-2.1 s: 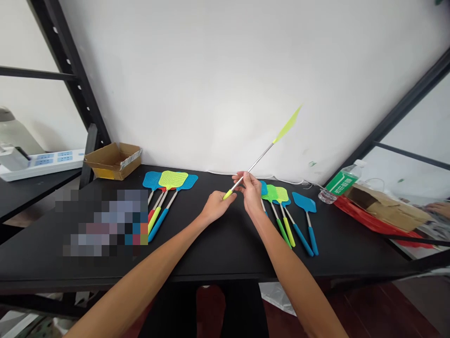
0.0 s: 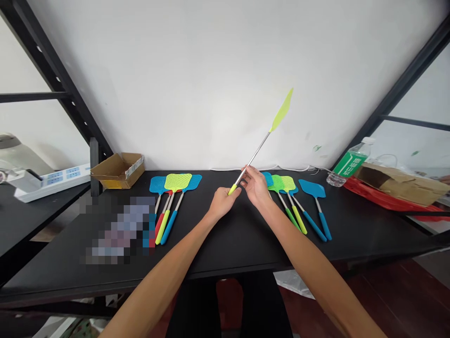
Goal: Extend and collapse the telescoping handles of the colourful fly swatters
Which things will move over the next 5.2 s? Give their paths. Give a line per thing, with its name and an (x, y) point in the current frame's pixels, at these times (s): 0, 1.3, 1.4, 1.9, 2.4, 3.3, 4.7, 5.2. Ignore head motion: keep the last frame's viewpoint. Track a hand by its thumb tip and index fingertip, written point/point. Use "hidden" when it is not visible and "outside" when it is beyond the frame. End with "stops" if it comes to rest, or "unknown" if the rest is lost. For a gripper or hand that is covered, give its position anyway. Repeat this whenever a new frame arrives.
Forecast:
neon yellow telescoping fly swatter: (256, 154) (260, 159) (261, 163) (258, 176) (254, 175) (239, 185) (246, 187) (245, 188)
left hand: (241, 188)/(228, 199) (244, 189)/(239, 204) (246, 191)/(241, 207) (242, 207)/(236, 217) (250, 201)/(234, 213) (243, 200)/(237, 212) (244, 201)/(233, 211) (244, 202)/(239, 213)
right hand: (246, 167)/(246, 168) (255, 163)/(251, 166) (260, 161)/(254, 165) (255, 163)/(254, 180) (246, 170)/(251, 186) (232, 179)/(234, 195) (260, 164)/(254, 169) (265, 162)/(255, 170)

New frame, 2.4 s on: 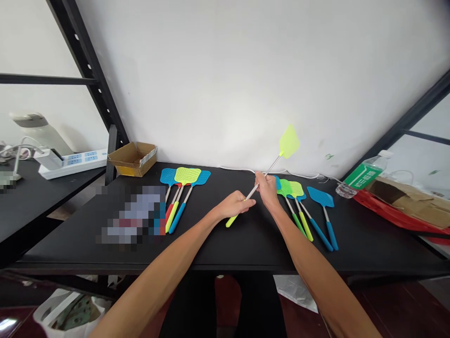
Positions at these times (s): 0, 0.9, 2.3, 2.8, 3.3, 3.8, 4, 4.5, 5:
neon yellow telescoping fly swatter: (264, 177) (248, 185) (254, 188) (254, 189) (255, 190) (251, 185) (248, 186) (246, 194) (246, 194)
left hand: (258, 201)/(241, 212) (251, 201)/(244, 211) (252, 201)/(240, 210) (251, 202)/(246, 213) (257, 202)/(245, 211) (256, 195)/(248, 206) (254, 191)/(249, 203) (247, 190)/(247, 209) (250, 189)/(246, 203)
right hand: (256, 171)/(260, 187) (241, 179)/(242, 194) (270, 167)/(264, 172) (276, 166)/(265, 172) (272, 166)/(265, 175) (251, 172)/(248, 183) (246, 174)/(242, 187) (240, 178)/(239, 193) (243, 177)/(241, 192)

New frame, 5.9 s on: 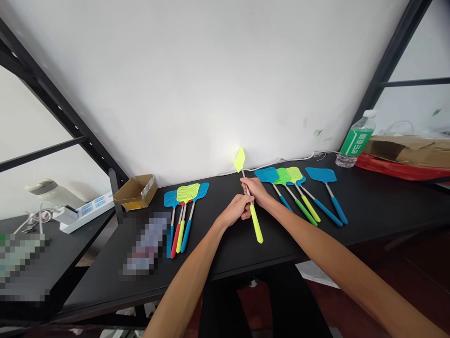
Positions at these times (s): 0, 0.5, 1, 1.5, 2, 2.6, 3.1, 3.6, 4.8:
neon yellow telescoping fly swatter: (248, 192) (249, 192) (248, 192) (247, 190) (245, 191) (249, 191) (259, 182) stops
left hand: (255, 199)/(247, 208) (255, 198)/(248, 208) (255, 197)/(248, 208) (253, 194)/(248, 208) (252, 192)/(247, 205) (253, 203)/(248, 214) (255, 198)/(250, 210) (239, 195)/(234, 201) (240, 195)/(238, 198)
right hand: (240, 179)/(245, 188) (239, 179)/(245, 189) (239, 178)/(246, 189) (239, 177)/(245, 189) (237, 180)/(241, 192) (244, 170)/(242, 181) (267, 159)/(259, 172) (276, 161)/(266, 170) (272, 163)/(265, 170)

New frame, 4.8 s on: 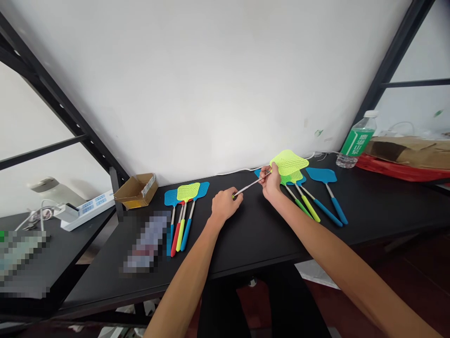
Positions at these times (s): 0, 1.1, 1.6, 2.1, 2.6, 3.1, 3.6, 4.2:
neon yellow telescoping fly swatter: (258, 180) (258, 179) (257, 179) (255, 180) (250, 180) (247, 182) (252, 180) (260, 179)
left hand: (240, 195)/(238, 198) (242, 192)/(241, 195) (240, 192)/(239, 194) (242, 191)/(240, 194) (242, 189)/(241, 192) (241, 189)/(240, 194) (246, 191)/(246, 190) (246, 192)/(244, 196)
right hand: (273, 162)/(265, 170) (271, 161)/(264, 170) (268, 163)/(260, 172) (263, 163)/(256, 174) (250, 170)/(243, 181) (246, 172)/(236, 182) (253, 166)/(246, 173) (271, 161)/(261, 168)

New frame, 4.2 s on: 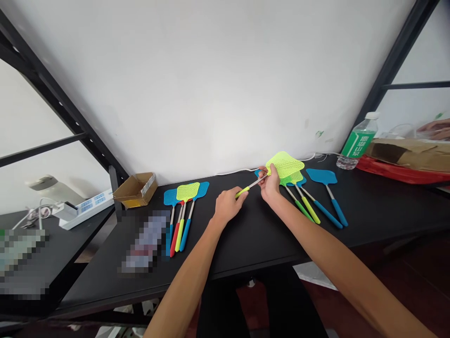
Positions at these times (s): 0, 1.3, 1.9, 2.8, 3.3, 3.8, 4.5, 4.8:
right hand: (272, 162)/(262, 168) (270, 161)/(260, 171) (269, 161)/(259, 171) (253, 168)/(249, 175) (244, 175)/(242, 179) (242, 178)/(240, 182) stops

